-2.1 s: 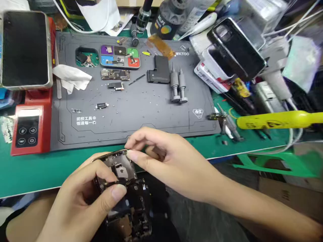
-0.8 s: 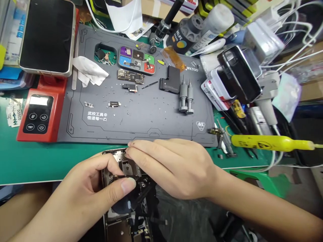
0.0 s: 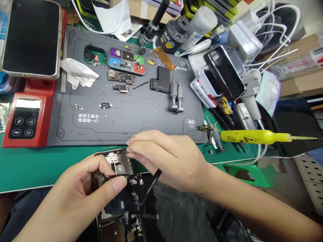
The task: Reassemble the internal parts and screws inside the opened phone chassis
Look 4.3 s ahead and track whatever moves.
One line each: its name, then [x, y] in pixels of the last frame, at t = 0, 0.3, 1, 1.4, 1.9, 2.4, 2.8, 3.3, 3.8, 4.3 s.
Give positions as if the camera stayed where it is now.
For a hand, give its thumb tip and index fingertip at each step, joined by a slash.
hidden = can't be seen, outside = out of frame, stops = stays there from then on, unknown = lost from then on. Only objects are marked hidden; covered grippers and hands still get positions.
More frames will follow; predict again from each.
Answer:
opened phone chassis: [119, 202] [120, 201] [120, 202] [121, 199] [123, 198] [123, 193] stops
black flex cable assembly: [130, 180] [131, 181] [128, 179] [130, 175] [130, 175] [127, 171] [125, 170] [123, 168] [123, 168] [120, 166]
black plastic spudger: [151, 186] [140, 192] [126, 191] [169, 164] [191, 157] [182, 167] [180, 164] [173, 160] [168, 162] [168, 161]
left hand: [130, 174]/[106, 190] [132, 182]/[111, 189] [130, 175]/[106, 187] [129, 167]/[107, 186] [128, 165]/[108, 184] [126, 164]/[114, 180] [123, 160]/[122, 172] [126, 160]/[124, 166] [123, 161]/[121, 167] [128, 168]/[122, 167]
right hand: [132, 151]/[126, 151] [134, 152]/[126, 156] [131, 157]/[123, 155] [145, 138]/[139, 145] [140, 159]/[141, 166] [141, 159]/[133, 165] [137, 162]/[130, 165] [134, 162]/[129, 166] [132, 164]/[128, 169] [129, 163]/[129, 168]

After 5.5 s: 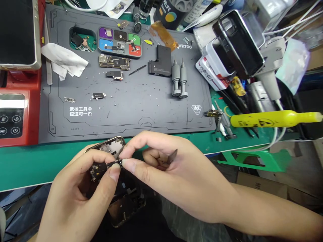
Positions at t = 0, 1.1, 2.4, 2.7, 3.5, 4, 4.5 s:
black flex cable assembly: [114, 165] [117, 162] [116, 162] [116, 161] [120, 162] stops
black plastic spudger: [172, 157] [176, 155] [173, 151] [173, 152] [177, 173] [181, 178] [182, 185]
left hand: [119, 159]/[118, 167] [120, 160]/[121, 166] [118, 160]/[121, 156] [118, 161]/[121, 158] [119, 158]/[120, 165] [118, 159]/[119, 166] [125, 160]/[116, 159]
right hand: [123, 162]/[121, 165] [129, 158]/[118, 165] [129, 155]/[127, 162] [132, 157]/[130, 163] [135, 166]/[124, 161] [133, 165]/[122, 162] [132, 164]/[121, 164]

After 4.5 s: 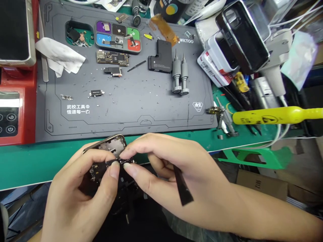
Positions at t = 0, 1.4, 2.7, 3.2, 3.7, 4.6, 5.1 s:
opened phone chassis: [120, 180] [121, 180] [113, 184] [115, 179] [117, 175] [137, 154] [137, 137]
black flex cable assembly: [119, 162] [120, 161] [118, 165] [116, 160] [114, 156] [113, 148] [114, 153]
black plastic spudger: [182, 184] [183, 168] [205, 115] [283, 108] [227, 112] [225, 116] [225, 116]
left hand: [123, 158]/[114, 158] [123, 159]/[119, 161] [114, 156]/[112, 168] unknown
right hand: [130, 162]/[119, 163] [129, 161]/[122, 167] [180, 113]/[169, 113] [265, 92]/[260, 105] [227, 90]/[231, 95] [158, 162]/[138, 178] [148, 171]/[142, 141]

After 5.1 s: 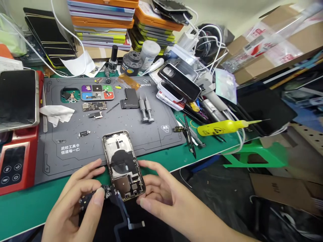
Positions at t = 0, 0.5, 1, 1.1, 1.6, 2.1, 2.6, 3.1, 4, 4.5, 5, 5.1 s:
black flex cable assembly: [103, 184] [104, 188] [107, 180] [108, 180] [111, 184] [111, 181] [113, 182] [113, 179] [112, 177] stops
right hand: [133, 197]/[131, 167] [141, 190]/[130, 158] [143, 188]/[136, 154] [144, 178]/[139, 155] [117, 181]/[111, 182] [114, 179]/[113, 180] [118, 182]/[111, 177] [119, 179]/[113, 176] [115, 176]/[112, 177] [114, 177]/[112, 178] [119, 176]/[110, 177] [117, 176]/[109, 178]

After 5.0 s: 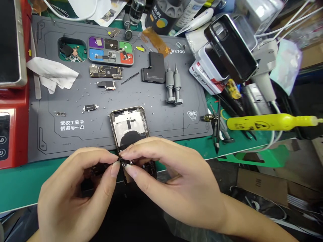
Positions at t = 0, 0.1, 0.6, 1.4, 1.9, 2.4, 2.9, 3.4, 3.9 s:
black flex cable assembly: [121, 163] [121, 163] [121, 164] [118, 165] [119, 168] [118, 169] [118, 172] [118, 170] [118, 169]
left hand: [107, 163]/[116, 162] [107, 163]/[116, 162] [107, 169]/[118, 166] [106, 168]/[116, 165] [107, 171]/[118, 169] [108, 170]/[115, 172] [111, 173]/[115, 177] [113, 170]/[116, 174] [113, 169]/[115, 172]
right hand: [131, 165]/[122, 167] [128, 165]/[121, 168] [124, 163]/[124, 171] [121, 163]/[125, 173] [117, 162]/[123, 169] [108, 173]/[122, 169] [109, 187]/[127, 169] [120, 175]/[124, 172] [121, 167]/[124, 172]

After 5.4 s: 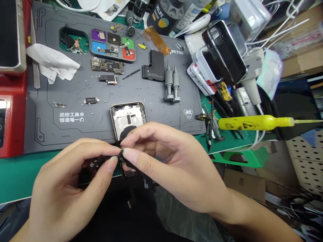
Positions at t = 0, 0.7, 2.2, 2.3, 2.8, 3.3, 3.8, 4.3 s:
left hand: [108, 161]/[119, 154] [107, 163]/[116, 157] [109, 161]/[114, 153] [109, 160]/[114, 152] [131, 151]/[117, 136] [109, 162]/[116, 155] stops
right hand: [118, 161]/[124, 152] [119, 156]/[124, 152] [116, 164]/[122, 152] [116, 164]/[121, 152] [109, 168]/[121, 153] [108, 168]/[125, 154] [118, 159]/[124, 163] [116, 159]/[123, 165]

